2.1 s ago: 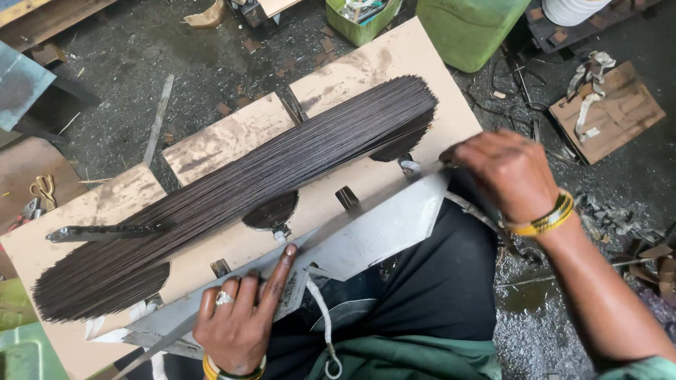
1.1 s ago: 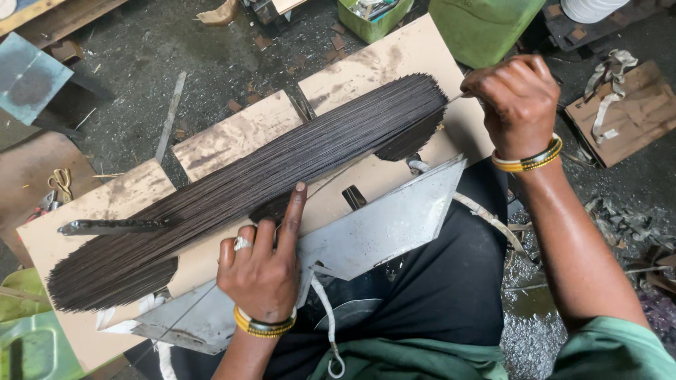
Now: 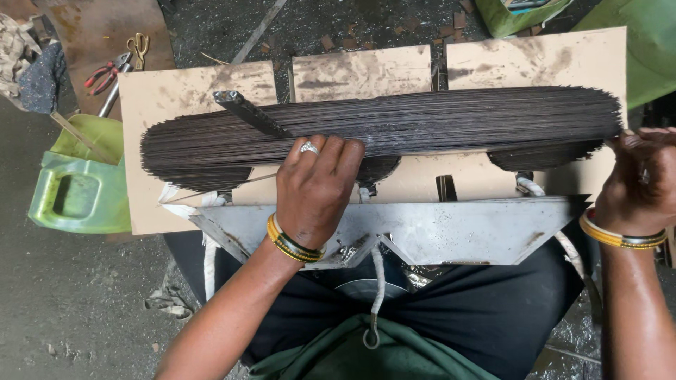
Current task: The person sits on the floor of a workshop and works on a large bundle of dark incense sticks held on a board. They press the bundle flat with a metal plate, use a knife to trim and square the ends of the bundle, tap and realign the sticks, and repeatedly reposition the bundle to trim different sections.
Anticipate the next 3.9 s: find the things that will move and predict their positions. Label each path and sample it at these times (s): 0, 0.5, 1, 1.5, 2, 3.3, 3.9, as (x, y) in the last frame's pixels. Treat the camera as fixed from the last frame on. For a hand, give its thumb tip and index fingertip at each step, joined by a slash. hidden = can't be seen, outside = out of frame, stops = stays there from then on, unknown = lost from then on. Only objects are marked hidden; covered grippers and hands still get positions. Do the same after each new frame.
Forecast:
knife with dark taped handle: (254, 114) (254, 114) (254, 114) (278, 36) (461, 176) (444, 97) (443, 95)
long thin metal strip: (391, 154) (392, 159) (376, 156) (369, 151) (379, 157) (370, 154) (367, 150)
left hand: (349, 161)/(354, 155) (358, 163)/(353, 173) (346, 146)/(350, 132) (344, 152)/(344, 144) (343, 147)/(346, 146) (279, 158)/(287, 139) (239, 164)/(240, 158)
right hand: (623, 136)/(625, 144) (619, 141)/(624, 132) (561, 159)/(591, 120) (294, 43)/(314, 26) (460, 176)/(460, 172) (461, 130)/(480, 82) (584, 154)/(580, 153)

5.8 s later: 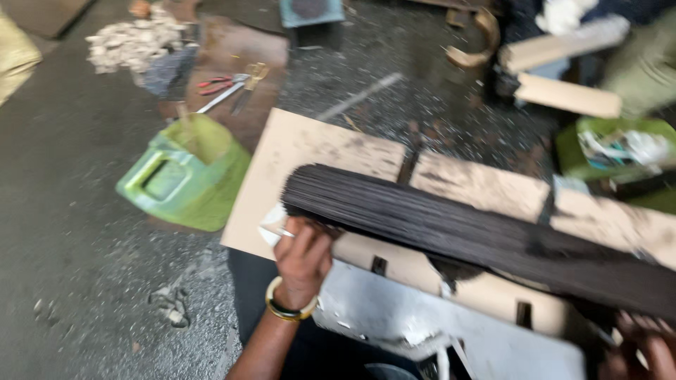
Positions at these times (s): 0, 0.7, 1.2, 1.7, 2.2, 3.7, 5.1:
long thin metal strip: hidden hidden hidden hidden hidden (458, 278) (490, 265)
left hand: (325, 238)/(329, 231) (352, 231)/(351, 217) (361, 248)/(374, 224) (343, 247)/(371, 227) (424, 349)/(440, 283) (272, 210)/(276, 202) (465, 255)/(470, 247)

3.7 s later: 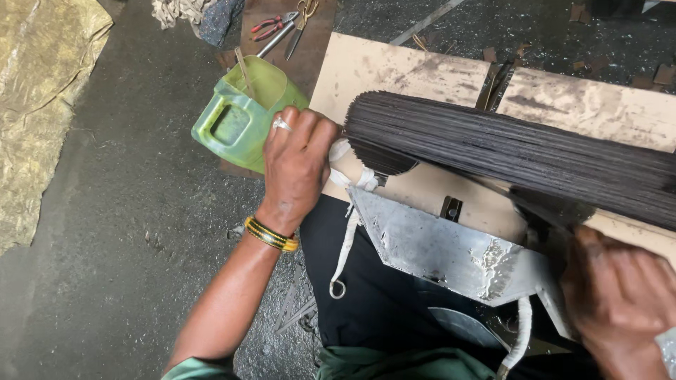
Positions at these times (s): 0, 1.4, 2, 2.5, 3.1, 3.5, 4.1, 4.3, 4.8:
long thin metal strip: (555, 220) (602, 205) (617, 216) (616, 215) (617, 216) (613, 214) (610, 212) (610, 213) (600, 210)
left hand: (331, 143)/(336, 132) (566, 193)/(576, 183) (559, 195)/(576, 187) (562, 197)/(575, 189) (565, 192)/(573, 192) stops
right hand: (591, 242)/(590, 231) outside outside outside outside outside outside outside outside

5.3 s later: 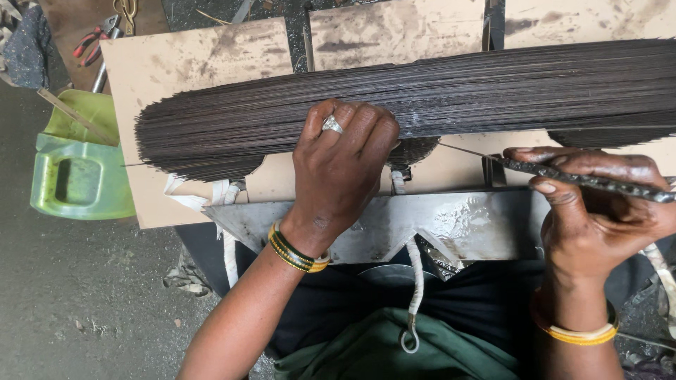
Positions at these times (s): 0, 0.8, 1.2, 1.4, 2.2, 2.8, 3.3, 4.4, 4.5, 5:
knife with dark taped handle: (560, 175) (486, 213) (544, 171) (520, 205) (549, 134) (491, 213) (533, 192) (552, 48) stops
left hand: (382, 130)/(389, 130) (385, 132)/(389, 132) (382, 130)/(389, 130) (382, 127)/(389, 129) (388, 135)/(391, 138) (383, 135)/(388, 136) (381, 132)/(386, 136) (313, 152)/(328, 64) (314, 152)/(330, 65) (314, 160)/(336, 79)
right hand: (548, 165)/(569, 168) (493, 215)/(502, 206) (538, 164)/(546, 166) (526, 212)/(527, 198) (523, 143)/(532, 143) (506, 214)/(502, 211) (547, 201)/(544, 196) (477, 120)/(518, 24) (489, 123)/(523, 30) (499, 132)/(522, 54)

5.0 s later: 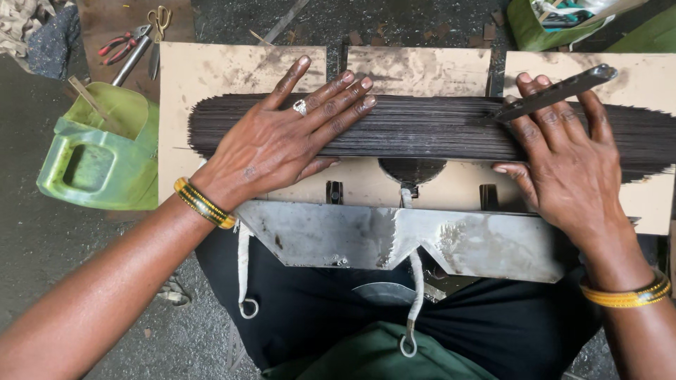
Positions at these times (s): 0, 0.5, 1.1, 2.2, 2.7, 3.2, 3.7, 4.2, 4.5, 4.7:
long thin metal strip: hidden hidden hidden hidden hidden (421, 240) (445, 245) hidden hidden hidden
stack of notched grey metal plates: (418, 227) (418, 227) (418, 227) (420, 222) (419, 217) (428, 226) (438, 232) (418, 222) stops
left hand: (337, 169)/(370, 102) (339, 180)/(374, 136) (342, 173)/(383, 151) (389, 270)/(388, 199) (387, 262)/(384, 195) (377, 240)/(408, 220) (372, 246)/(402, 220) (388, 255)/(397, 194) (394, 264)/(397, 192) (396, 266)/(395, 190)
right hand: (495, 166)/(518, 105) (500, 184)/(533, 123) (503, 196)/(523, 159) (441, 266)/(456, 202) (434, 260)/(451, 197) (459, 251)/(460, 225) (538, 273)/(546, 234) (433, 262)/(452, 195) stops

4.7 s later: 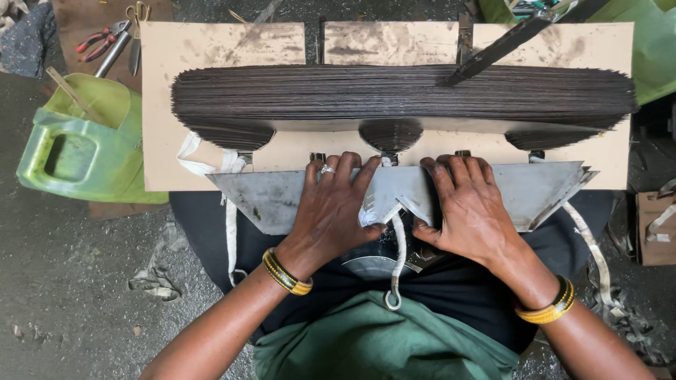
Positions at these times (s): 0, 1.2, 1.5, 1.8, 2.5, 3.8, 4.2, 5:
long thin metal strip: hidden (400, 194) (393, 193) (419, 189) (372, 154) (443, 142) (450, 134) (448, 126)
left hand: (379, 231)/(374, 156) (367, 216)/(364, 173) (341, 204)/(341, 188) (379, 196)/(377, 183) (279, 205)/(267, 185) (400, 157)/(397, 143) (408, 142)/(409, 133) (420, 133)/(432, 124)
right hand: (417, 229)/(431, 160) (424, 213)/(454, 171) (454, 204)/(445, 176) (603, 209)/(591, 186) (533, 160)/(593, 127) (653, 119)/(654, 105) outside/(667, 112) outside/(673, 113)

